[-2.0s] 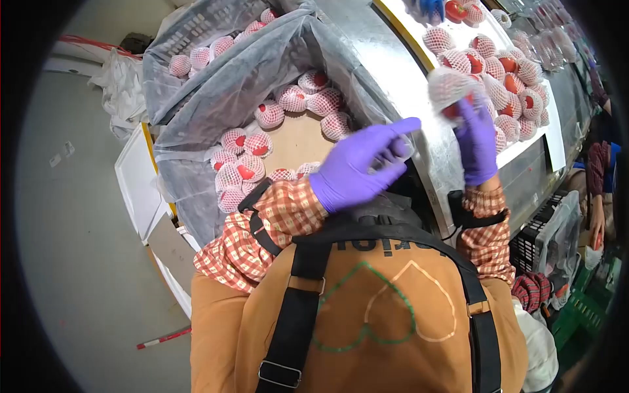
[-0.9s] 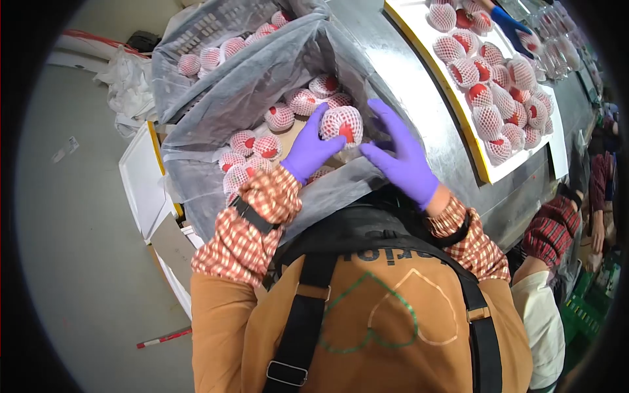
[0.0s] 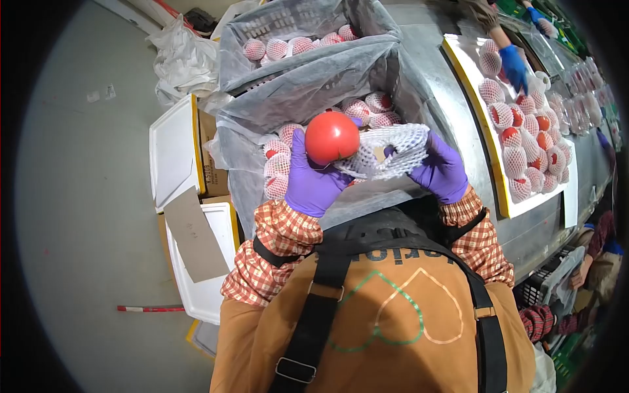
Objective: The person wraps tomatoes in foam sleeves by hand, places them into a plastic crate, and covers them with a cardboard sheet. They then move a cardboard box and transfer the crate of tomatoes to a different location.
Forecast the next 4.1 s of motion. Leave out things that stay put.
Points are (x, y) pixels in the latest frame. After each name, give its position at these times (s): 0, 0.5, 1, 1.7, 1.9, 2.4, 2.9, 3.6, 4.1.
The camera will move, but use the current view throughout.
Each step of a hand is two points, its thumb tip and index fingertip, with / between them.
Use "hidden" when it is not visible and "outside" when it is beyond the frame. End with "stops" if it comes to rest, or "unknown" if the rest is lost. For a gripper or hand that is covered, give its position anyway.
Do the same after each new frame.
tomato in white foam net: (332, 138) (362, 143) (382, 143) (445, 155) (464, 130) (516, 87) hidden hidden hidden
tomato in white foam net: (403, 166) (403, 166) (403, 166) (403, 166) (403, 166) (403, 166) (396, 165) (389, 145) (367, 136)
left hand: (290, 128)/(339, 122) (367, 150)/(367, 129) (379, 169)/(367, 119) (418, 146)/(419, 118) (445, 147)/(446, 109) (385, 160)/(380, 146) (397, 170)/(389, 155) (395, 158)/(388, 128) (381, 167)/(360, 105)
right hand: (419, 153)/(404, 133) (443, 137)/(435, 114) (380, 164)/(386, 122) (462, 164)/(438, 132) (456, 141)/(467, 110) (526, 107)/(525, 104) (447, 151)/(442, 127) (440, 158)/(441, 129) (396, 121)/(368, 118)

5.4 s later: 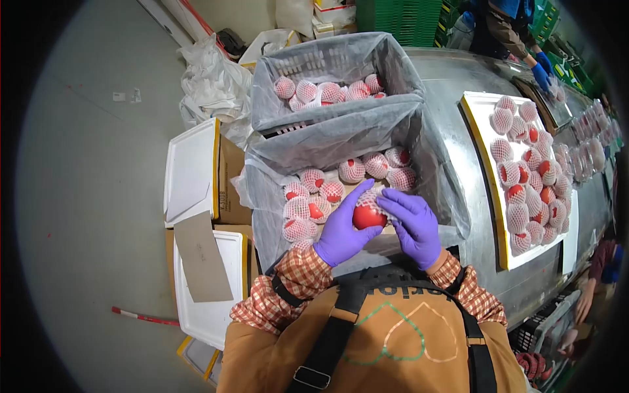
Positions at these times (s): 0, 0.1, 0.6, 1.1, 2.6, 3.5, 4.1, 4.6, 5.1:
tomato in white foam net: (371, 211) (368, 211) (330, 175) (291, 103) stops
tomato in white foam net: (352, 170) (352, 170) (352, 170) (352, 170) (363, 198) (375, 215) (307, 102) hidden hidden
left hand: (381, 230)/(369, 184) (376, 229)/(369, 182) (343, 184)/(333, 144) (342, 137)/(347, 125) (375, 226)/(367, 203) (387, 231)/(374, 196) (302, 106)/(302, 85) (396, 171)/(404, 156) (401, 193)/(400, 171)
right hand: (395, 218)/(384, 200) (395, 224)/(382, 203) (422, 230)/(412, 212) (425, 225)/(415, 208) (390, 194)/(386, 187) (399, 207)/(392, 200) (416, 226)/(410, 206) (411, 225)/(407, 207) (417, 224)/(414, 205)

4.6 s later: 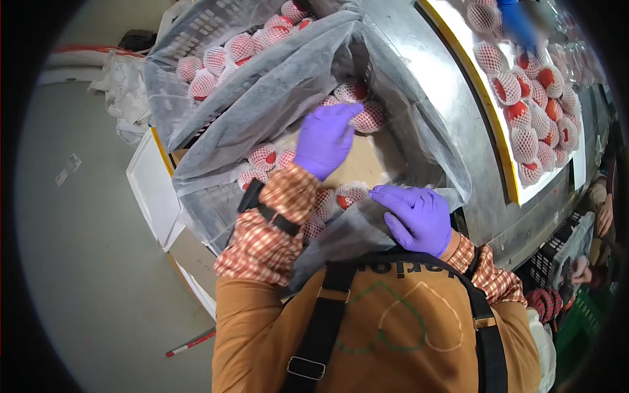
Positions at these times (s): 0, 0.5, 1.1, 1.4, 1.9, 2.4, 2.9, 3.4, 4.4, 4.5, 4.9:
tomato in white foam net: (368, 117) (370, 118) (357, 195) (339, 215) (340, 216) (230, 59) hidden hidden hidden hidden hidden
tomato in white foam net: (330, 102) (330, 102) (330, 102) (330, 102) (330, 102) (330, 102) (329, 109) (336, 128) (334, 218) (337, 218) (260, 62)
left hand: (352, 129)/(357, 106) (371, 135)/(362, 110) (374, 230)/(334, 163) (366, 238)/(302, 180) (349, 233)/(313, 180) (258, 65)/(174, 55) (342, 115)/(305, 109) (343, 133)/(333, 121) (347, 239)/(307, 181) (348, 232)/(309, 178) (287, 76)/(212, 57)
right hand: (389, 214)/(378, 195) (397, 213)/(387, 193) (385, 203)/(376, 159) (374, 205)/(352, 179) (380, 209)/(369, 180) (419, 203)/(418, 171) (416, 199)/(413, 167) (410, 200)/(409, 171) (348, 249)/(354, 187) (357, 246)/(367, 188) (427, 185)/(435, 147)

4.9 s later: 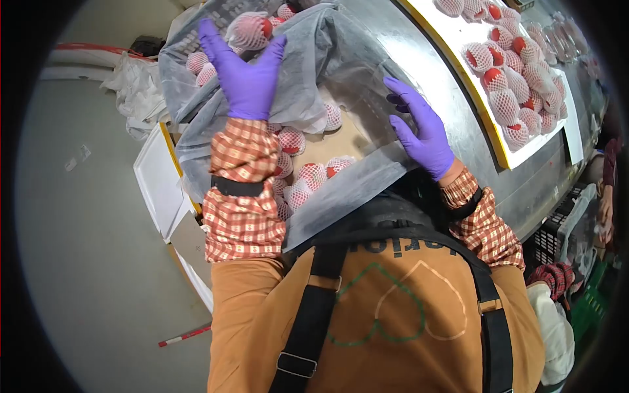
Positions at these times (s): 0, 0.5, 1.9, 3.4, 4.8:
tomato in white foam net: (330, 116) (325, 105) (296, 164) (342, 161) (470, 41)
left hand: (268, 40)/(217, 29) (336, 120)/(317, 92) (263, 154)/(298, 133) (286, 155)/(303, 136) (362, 135)/(366, 112)
right hand: (392, 120)/(392, 82) (389, 122)/(378, 97) (350, 153)/(329, 127) (371, 148)/(348, 111) (491, 49)/(473, 40)

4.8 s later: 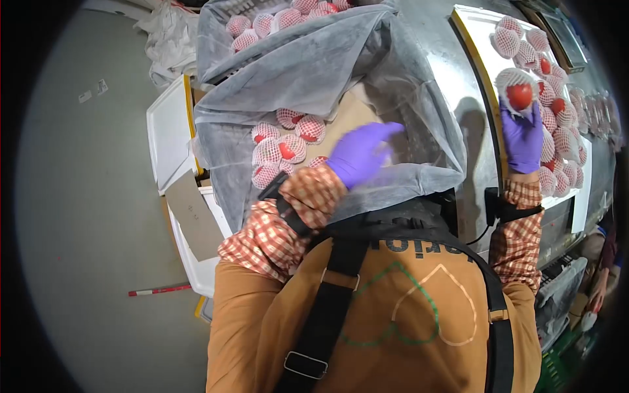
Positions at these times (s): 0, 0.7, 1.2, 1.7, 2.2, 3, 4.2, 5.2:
tomato in white foam net: (311, 129) (324, 128) (332, 159) (318, 172) (314, 182) (377, 189) (503, 101) hidden
tomato in white foam net: hidden (337, 172) hidden hidden hidden hidden hidden (350, 137)
left hand: (386, 148)/(397, 127) (329, 141)/(317, 119) (350, 176)/(315, 115) (340, 179)/(315, 127) (276, 154)/(333, 137) (352, 171)/(372, 158) (411, 172)/(425, 135) (353, 158)/(343, 117)
right hand: (534, 104)/(519, 89) (398, 182)/(387, 156) (346, 166)/(353, 125) (360, 168)/(342, 139) (433, 156)/(397, 144) (370, 199)/(379, 142) (524, 106)/(507, 93) (368, 165)/(387, 123)

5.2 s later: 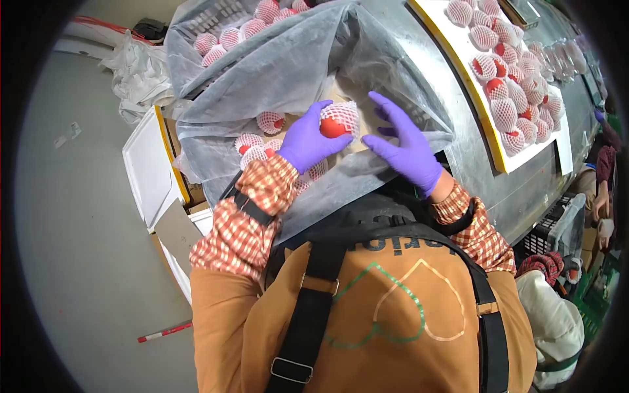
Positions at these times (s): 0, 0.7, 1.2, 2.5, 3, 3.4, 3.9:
tomato in white foam net: (339, 121) (316, 135) (315, 136) (363, 142) (368, 121) (334, 76) hidden
left hand: (346, 141)/(328, 106) (335, 149)/(302, 108) (274, 122)/(312, 113) (317, 129)/(329, 120) (326, 142)/(306, 101) (337, 69)/(328, 54) (287, 107)/(285, 100)
right hand: (367, 138)/(375, 97) (356, 128)/(336, 103) (398, 104)/(370, 94) (383, 164)/(356, 122) (377, 152)/(362, 87) (380, 95)/(374, 50) (396, 129)/(381, 112)

